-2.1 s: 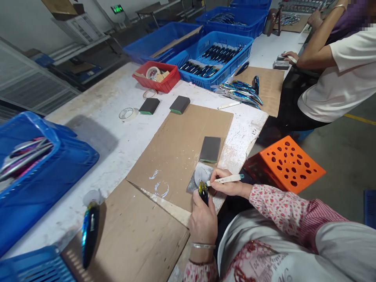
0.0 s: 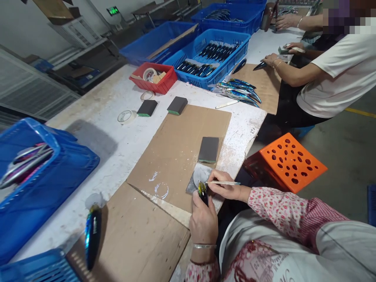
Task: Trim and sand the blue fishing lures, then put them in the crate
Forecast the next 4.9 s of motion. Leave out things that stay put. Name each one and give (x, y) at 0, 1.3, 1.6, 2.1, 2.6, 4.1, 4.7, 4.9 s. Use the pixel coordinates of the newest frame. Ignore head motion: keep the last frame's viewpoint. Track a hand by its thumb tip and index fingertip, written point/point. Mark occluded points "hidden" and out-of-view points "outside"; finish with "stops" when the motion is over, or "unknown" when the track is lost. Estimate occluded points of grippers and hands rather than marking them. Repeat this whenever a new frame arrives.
white-handled trimming knife: (223, 183) (222, 174) stops

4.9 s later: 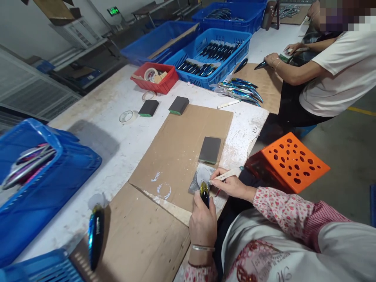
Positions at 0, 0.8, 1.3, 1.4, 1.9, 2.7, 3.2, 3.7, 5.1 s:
white-handled trimming knife: (228, 175) (228, 177) (228, 177) (228, 177) (228, 177) (227, 178) (227, 178) (227, 177) (228, 187)
right hand: (211, 182)/(212, 181) (211, 182)/(213, 182) (211, 181)/(213, 182) (210, 182)/(212, 182) (211, 181)/(213, 182) (210, 182)/(212, 183) (210, 182)/(212, 183) (210, 182)/(212, 183) (212, 187)/(213, 189)

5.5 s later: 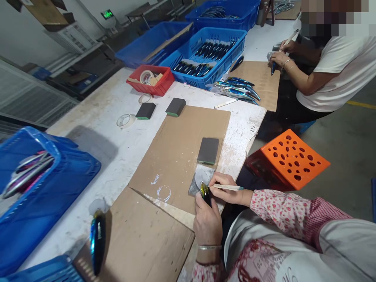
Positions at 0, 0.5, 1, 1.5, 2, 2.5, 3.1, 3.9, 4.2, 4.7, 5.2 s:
white-handled trimming knife: (227, 187) (227, 186) (229, 179) (219, 152) stops
gray and green sanding sponge: (208, 151) (208, 151) (208, 151) (208, 151) (205, 166) (206, 176) (203, 170) (199, 162) (198, 162) (204, 174) (202, 177)
right hand: (211, 187)/(213, 190) (211, 187)/(213, 190) (213, 181)/(213, 183) (220, 141)/(214, 133) (208, 177)/(196, 162) (199, 172)/(197, 169) (198, 169)/(196, 165) (199, 170)/(197, 166) (197, 170)/(196, 166) (197, 172)/(195, 168) (197, 174)/(195, 169)

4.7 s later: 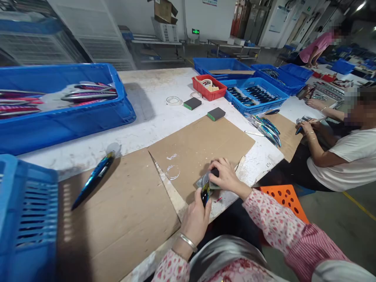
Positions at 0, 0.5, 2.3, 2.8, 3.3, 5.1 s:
gray and green sanding sponge: (215, 176) (213, 178) (214, 170) (215, 165) (215, 162) (214, 170)
left hand: (208, 199)/(202, 189) (207, 198)/(202, 189) (209, 200)/(207, 184) stops

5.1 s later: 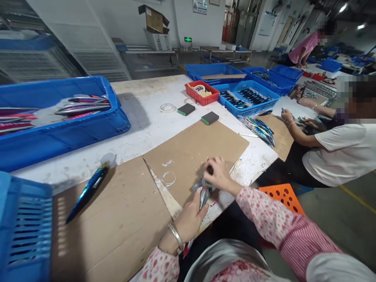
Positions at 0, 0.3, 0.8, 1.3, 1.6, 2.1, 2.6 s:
blue fishing lure with clear lip: (203, 199) (203, 198) (200, 193) (202, 191) (201, 193) (202, 191) (200, 193)
gray and green sanding sponge: (210, 173) (221, 161) (201, 171) (203, 168) (199, 170) (218, 164) (201, 172)
left hand: (207, 200)/(203, 187) (201, 206)/(201, 187) (191, 199)/(196, 186) (190, 199)/(197, 187) (190, 198)/(196, 188) stops
right hand: (206, 169)/(207, 165) (215, 157)/(215, 154) (201, 174)/(200, 168) (202, 172)/(200, 168) (201, 173)/(200, 168) (206, 171)/(205, 166) (204, 173)/(203, 168)

